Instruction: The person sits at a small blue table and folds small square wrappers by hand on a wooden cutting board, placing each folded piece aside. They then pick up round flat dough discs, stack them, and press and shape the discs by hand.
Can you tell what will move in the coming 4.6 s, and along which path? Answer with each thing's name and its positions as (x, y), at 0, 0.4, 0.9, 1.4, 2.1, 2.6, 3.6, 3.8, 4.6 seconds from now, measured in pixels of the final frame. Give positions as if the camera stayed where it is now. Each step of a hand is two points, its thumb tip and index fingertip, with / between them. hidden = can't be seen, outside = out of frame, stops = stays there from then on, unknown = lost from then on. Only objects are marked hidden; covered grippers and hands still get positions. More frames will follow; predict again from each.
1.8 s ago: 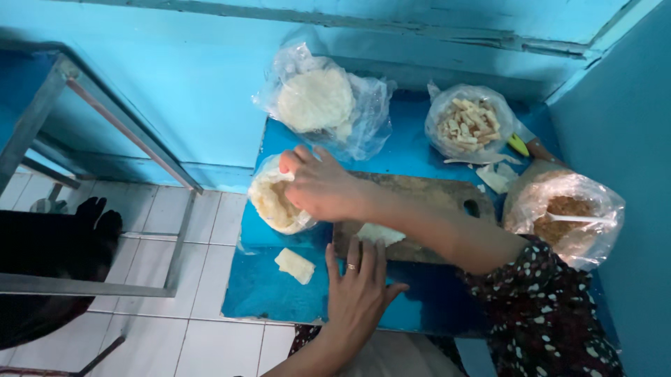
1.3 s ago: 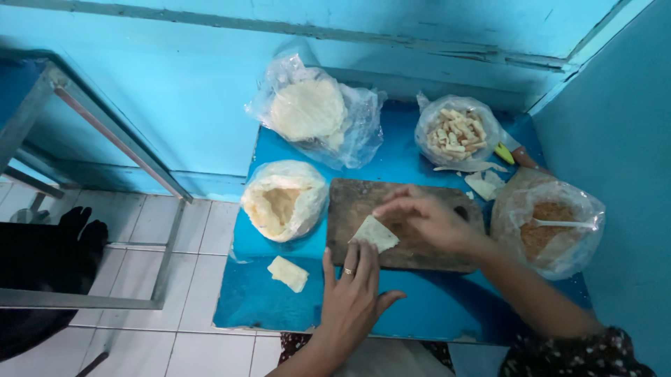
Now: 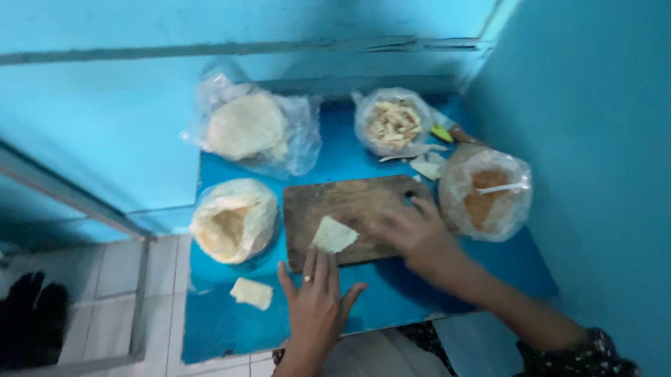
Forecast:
small white pastry wrapper: (333, 236) (336, 231) (335, 240) (335, 240) (327, 242) (336, 257) (336, 239) (333, 241) (326, 245)
left hand: (364, 285)/(329, 255) (365, 267)/(349, 246) (323, 257)/(318, 250) (309, 266)/(295, 262) (305, 265)/(293, 258) (316, 274)/(315, 267) (327, 259)/(326, 242) (326, 264)/(325, 251) (325, 275)/(321, 261)
right hand: (397, 238)/(380, 220) (487, 213)/(490, 183) (488, 210)/(513, 176) (335, 246)/(339, 198) (339, 248)/(319, 226) (361, 252)/(351, 213) (351, 241)/(348, 194) (350, 240)/(349, 193) (342, 246)/(342, 202)

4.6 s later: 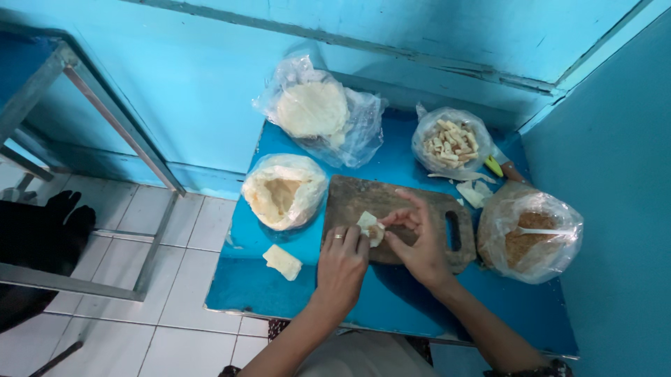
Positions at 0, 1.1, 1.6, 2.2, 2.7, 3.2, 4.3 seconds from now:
small white pastry wrapper: (370, 228) (377, 229) (376, 224) (376, 218) (377, 216) (379, 213) hidden
left hand: (363, 255)/(363, 241) (367, 243)/(363, 236) (371, 237)/(367, 232) (369, 229)/(367, 220) (372, 221)/(372, 213) (367, 200)/(367, 187) (336, 264)/(334, 253)
right hand: (384, 234)/(397, 192) (381, 246)/(391, 212) (386, 237)/(389, 208) (379, 223)/(382, 199) (386, 223)/(389, 201) (387, 205)/(386, 183) (475, 139)/(487, 98)

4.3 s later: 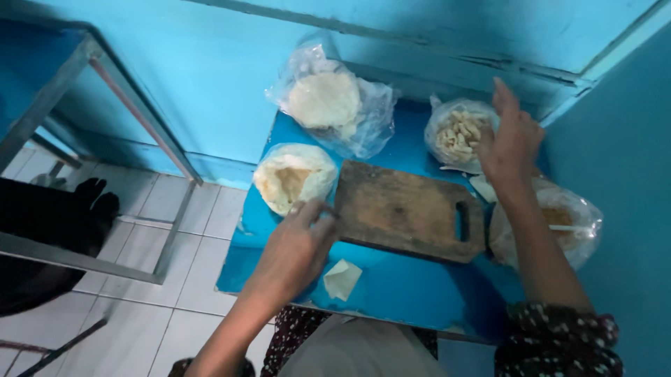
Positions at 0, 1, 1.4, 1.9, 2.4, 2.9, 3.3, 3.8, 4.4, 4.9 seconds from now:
thin pale pastry wrapper: (342, 280) (393, 214) (388, 184) (382, 195) stops
cream pastry wrapper piece: (288, 241) (288, 241) (288, 241) (306, 251) (344, 236) (382, 204) (394, 217) (414, 189) (396, 204) (399, 208)
left hand: (331, 244)/(329, 233) (382, 224)/(382, 198) (367, 199)/(371, 186) (306, 240)/(304, 229) (340, 240)/(338, 219) (366, 214)/(393, 171) (383, 209)/(395, 185) (385, 191)/(389, 179) (385, 210)/(379, 183) (394, 225)/(378, 190)
right hand: (478, 125)/(490, 82) (408, 209)/(406, 175) (407, 191)/(405, 158) (403, 212)/(397, 183) (391, 227)/(385, 195) (397, 222)/(393, 178) (411, 222)/(415, 196) (429, 190)/(443, 149) (401, 222)/(408, 202) (416, 208)/(416, 177)

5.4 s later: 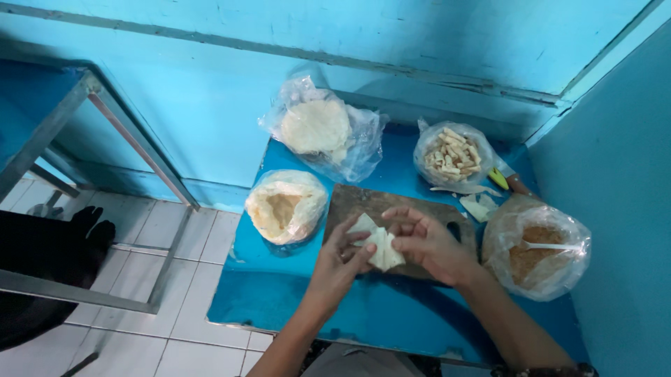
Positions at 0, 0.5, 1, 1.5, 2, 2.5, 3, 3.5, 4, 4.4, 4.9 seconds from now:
cream pastry wrapper piece: (385, 249) (406, 209) (362, 230) stops
speckled white pastry wrapper piece: hidden (320, 251) (312, 265) (346, 255) (362, 291) (374, 265) (370, 263) (379, 290) (408, 252) (362, 262) (371, 255)
left hand: (369, 250)/(361, 225) (316, 260)/(319, 254) (305, 269)/(307, 265) (347, 277)/(342, 271) (348, 289)/(334, 272) (359, 275)/(356, 243) (353, 271)/(353, 237) (356, 297)/(348, 242) (331, 254)/(320, 218) (337, 261)/(348, 245) (360, 259)/(367, 240)
right hand: (397, 243)/(389, 216) (407, 208)/(408, 189) (375, 261)/(353, 245) (378, 243)/(371, 221) (370, 301)/(362, 284) (387, 272)/(376, 249) (394, 270)/(390, 225) (387, 265)/(370, 223) (410, 239)/(405, 195) (376, 254)/(371, 220) (388, 270)/(377, 215)

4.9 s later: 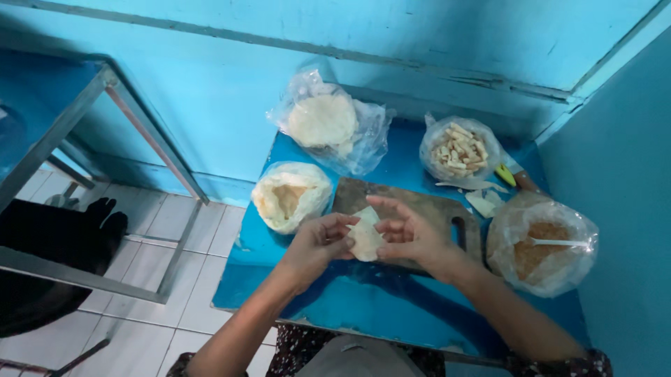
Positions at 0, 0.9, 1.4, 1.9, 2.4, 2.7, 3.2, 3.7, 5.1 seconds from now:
speckled white pastry wrapper piece: (365, 240) (368, 221) (284, 257) (343, 234) (373, 237) (372, 229) (370, 224) (366, 224) (359, 223)
left hand: (353, 243)/(362, 225) (349, 231)/(343, 201) (262, 291)/(235, 263) (334, 245)/(340, 222) (365, 235)/(368, 222) (361, 233)/(363, 210) (360, 245)/(367, 227) (359, 250)/(359, 231) (350, 246)/(354, 220)
right hand: (381, 253)/(372, 201) (398, 231)/(401, 192) (330, 248)/(325, 201) (344, 260)/(341, 207) (394, 238)/(390, 202) (383, 239)/(382, 210) (384, 240)/(383, 210) (376, 166)/(341, 158) (380, 232)/(366, 209)

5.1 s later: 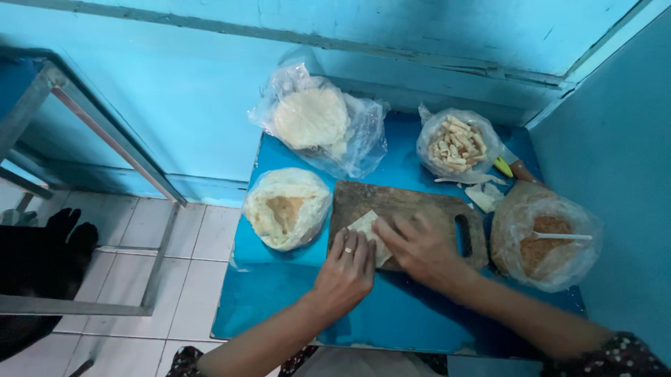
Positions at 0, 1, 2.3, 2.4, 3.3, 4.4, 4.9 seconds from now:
speckled white pastry wrapper piece: (372, 240) (374, 237) (382, 249) (387, 248) (374, 254) (368, 248) (378, 252)
left hand: (364, 266)/(367, 237) (364, 266)/(366, 241) (367, 270)/(373, 248) (372, 268)/(379, 247) (351, 261)/(347, 255) (350, 259)/(345, 247) (357, 261)/(354, 257)
right hand: (394, 248)/(378, 224) (401, 244)/(369, 227) (588, 263)/(592, 252) (566, 272)/(569, 260) (553, 251)/(581, 225) (390, 264)/(383, 247) (539, 249)/(569, 237)

